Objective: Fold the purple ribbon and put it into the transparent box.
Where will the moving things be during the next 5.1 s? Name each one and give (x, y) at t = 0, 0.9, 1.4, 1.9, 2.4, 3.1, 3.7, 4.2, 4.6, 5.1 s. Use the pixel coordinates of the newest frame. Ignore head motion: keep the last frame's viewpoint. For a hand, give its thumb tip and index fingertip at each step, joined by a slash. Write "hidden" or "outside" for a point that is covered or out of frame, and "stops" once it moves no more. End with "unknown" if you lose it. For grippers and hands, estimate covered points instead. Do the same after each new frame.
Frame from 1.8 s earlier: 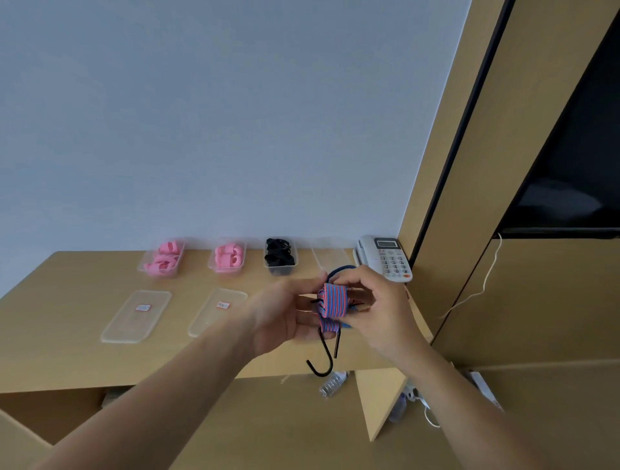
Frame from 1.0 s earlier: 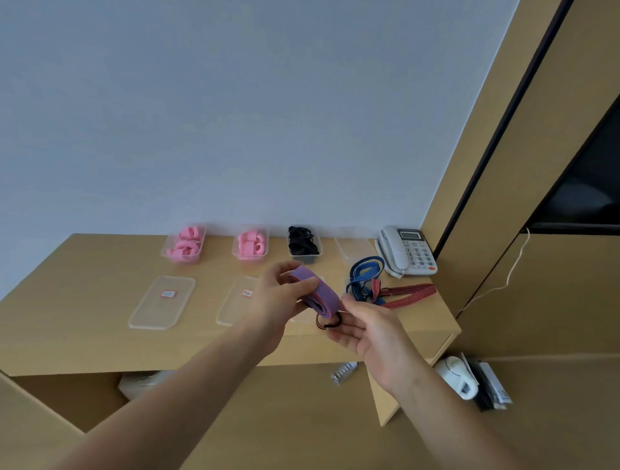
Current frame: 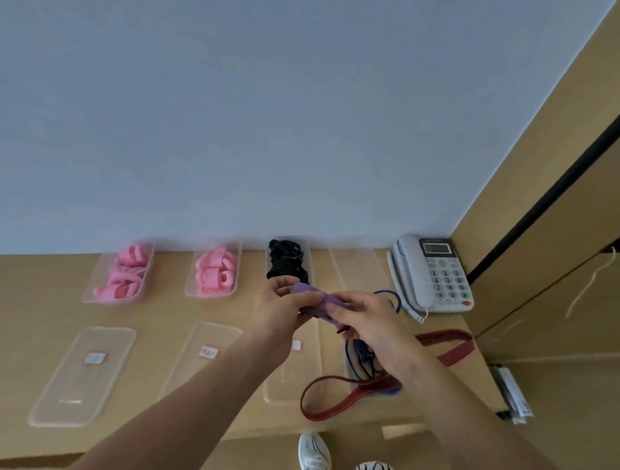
purple striped ribbon with hooks: (318, 302) (348, 251) (345, 254) (350, 253) (347, 253) (349, 256) (347, 259) (341, 253) stops
left hand: (319, 300)/(301, 286) (348, 299)/(344, 295) (349, 299)/(344, 292) (349, 297)/(344, 291) (347, 301)/(342, 294) (347, 300)/(343, 292) (354, 305)/(345, 290) (347, 297)/(341, 291) (346, 295)/(341, 291) (338, 293)/(340, 290)
right hand: (327, 305)/(323, 298) (360, 259)/(353, 247) (360, 270)/(358, 265) (359, 267)/(362, 264) (350, 261)/(352, 256) (347, 279)/(341, 252) (354, 278)/(357, 259) (345, 264)/(341, 245) (354, 257)/(350, 254) (352, 258)/(344, 242)

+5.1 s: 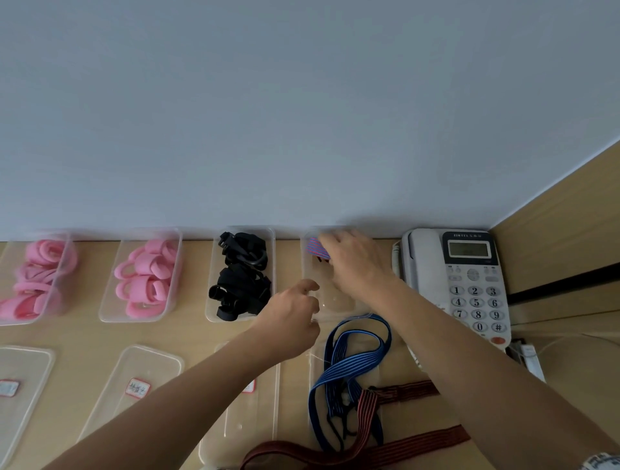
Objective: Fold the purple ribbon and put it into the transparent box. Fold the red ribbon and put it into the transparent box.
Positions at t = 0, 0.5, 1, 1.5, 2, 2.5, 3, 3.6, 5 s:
purple striped ribbon with hooks: (319, 248) (322, 251) (323, 251) (326, 252) (335, 254) stops
red striped ribbon with hooks: (368, 442) (368, 442) (368, 442) (368, 442) (368, 442) (368, 442) (348, 444) (370, 468) outside
blue striped ribbon with hooks: (347, 368) (347, 368) (347, 368) (347, 368) (347, 368) (347, 368) (347, 368) (374, 410) outside
left hand: (309, 316)/(315, 306) (310, 317)/(314, 307) (311, 316)/(314, 306) (321, 320)/(318, 302) (315, 315)/(316, 293) (313, 392)/(315, 375) (282, 442)/(287, 425) outside outside
right hand: (335, 263)/(325, 237) (331, 263)/(320, 233) (350, 263)/(329, 234) (331, 262)/(324, 233) (367, 266)/(373, 248) (362, 396)/(373, 379) outside/(354, 455) outside unknown

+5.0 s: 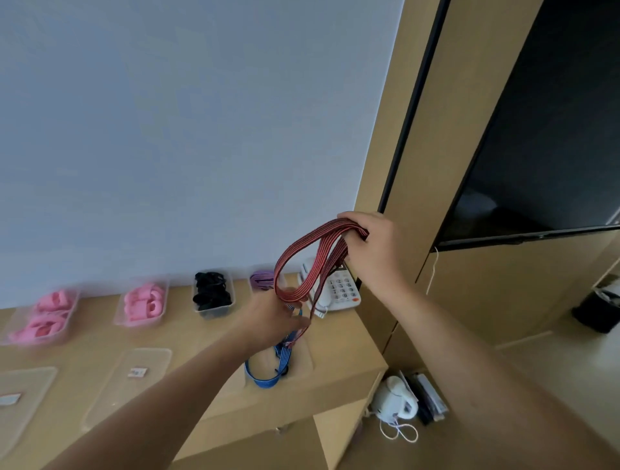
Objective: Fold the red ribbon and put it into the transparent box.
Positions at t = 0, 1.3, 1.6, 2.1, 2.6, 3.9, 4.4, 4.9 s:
red striped ribbon with hooks: (318, 257) (344, 276) (333, 298) (302, 362) (293, 370) (288, 379) (214, 405) (68, 370)
blue striped ribbon with hooks: (273, 363) (290, 347) (291, 356) (290, 375) (287, 384) stops
left hand: (311, 322)/(307, 306) (275, 249)/(283, 242) (283, 262)/(293, 257) (273, 306)/(291, 296) (266, 319)/(280, 310) (234, 291)/(251, 288) (137, 302)/(150, 290) (47, 356)/(42, 406)
right hand: (352, 229)/(336, 216) (382, 267)/(379, 260) (364, 288)/(358, 287) (310, 361)/(316, 367) (318, 361)/(313, 366) (321, 422)/(285, 376) outside (116, 379)/(136, 371)

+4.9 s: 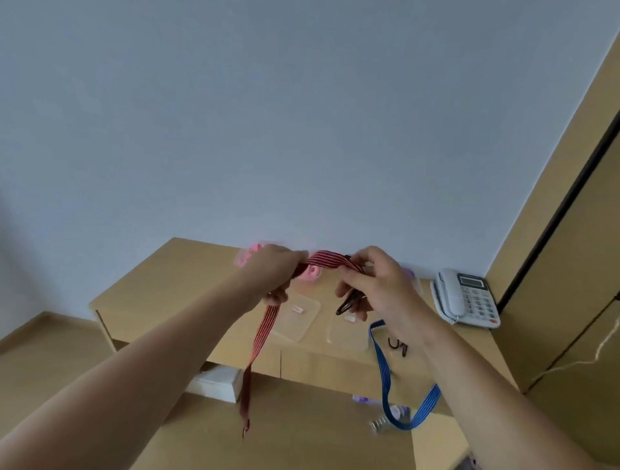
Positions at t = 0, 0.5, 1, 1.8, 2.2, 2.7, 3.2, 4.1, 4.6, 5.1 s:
red striped ribbon with hooks: (308, 264) (318, 295) (356, 282) (448, 236) (476, 232) (500, 210) (468, 255) (431, 305) (428, 306) (422, 311)
left hand: (301, 253)/(295, 278) (336, 273)/(341, 277) (374, 251)/(377, 261) (468, 210)/(454, 219) (468, 190)/(497, 211) (490, 184)/(522, 181) (458, 209)/(481, 261) (420, 289)/(432, 277) (422, 290)/(437, 273) (415, 298)/(430, 284)
right hand: (340, 269)/(348, 271) (352, 259)/(349, 246) (383, 253)/(387, 230) (469, 193)/(471, 178) (488, 206)/(476, 188) (508, 201)/(522, 162) (472, 242)/(484, 215) (441, 300)/(443, 277) (435, 300)/(434, 285) (427, 304)/(420, 301)

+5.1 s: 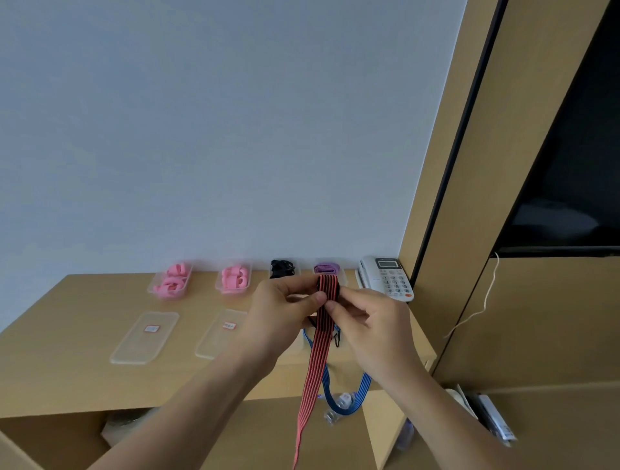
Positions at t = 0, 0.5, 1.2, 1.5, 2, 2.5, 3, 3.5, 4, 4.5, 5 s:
red striped ribbon with hooks: (326, 305) (339, 307) (340, 331) (341, 318) (350, 304) (350, 331) (352, 332) (361, 322) (356, 335) (352, 343) (349, 325)
left hand: (320, 295)/(331, 278) (326, 287)/(345, 320) (337, 315)/(355, 312) (336, 311)/(345, 295) (337, 285)/(356, 306) (342, 315)/(352, 325) (344, 320)/(359, 311) (350, 305)/(362, 306) (352, 324)/(361, 337) (344, 328)/(352, 316) (346, 321)/(350, 293)
right hand: (329, 298)/(324, 296) (338, 307)/(337, 282) (352, 321)/(339, 315) (358, 315)/(356, 297) (353, 314)/(352, 290) (356, 329)/(355, 315) (361, 327)/(361, 304) (361, 331)/(361, 303) (356, 339)/(359, 314) (370, 343)/(359, 330) (358, 334)/(344, 324)

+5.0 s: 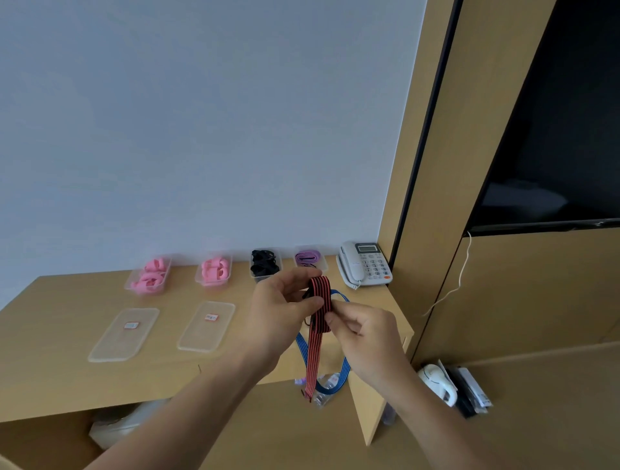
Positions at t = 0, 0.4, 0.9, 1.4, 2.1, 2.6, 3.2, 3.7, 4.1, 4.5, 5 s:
red striped ribbon with hooks: (320, 305) (323, 306) (329, 310) (327, 320) (329, 308) (327, 322) (322, 314) (337, 304) (337, 312) (336, 333) (329, 321)
left hand: (317, 302)/(319, 274) (321, 296)/(320, 269) (318, 285)/(335, 307) (324, 306)/(333, 300) (322, 304)/(331, 287) (323, 298)/(336, 313) (320, 311)/(322, 283) (329, 299)/(342, 319) (324, 298)/(343, 313) (333, 309)/(336, 305) (332, 318)/(324, 290)
right hand: (328, 313)/(314, 304) (324, 313)/(320, 292) (332, 313)/(330, 288) (343, 320)/(331, 309) (328, 316)/(330, 289) (332, 328)/(329, 301) (325, 323)/(327, 297) (333, 316)/(337, 287) (331, 325)/(339, 288) (335, 336)/(333, 315) (326, 326)/(320, 305)

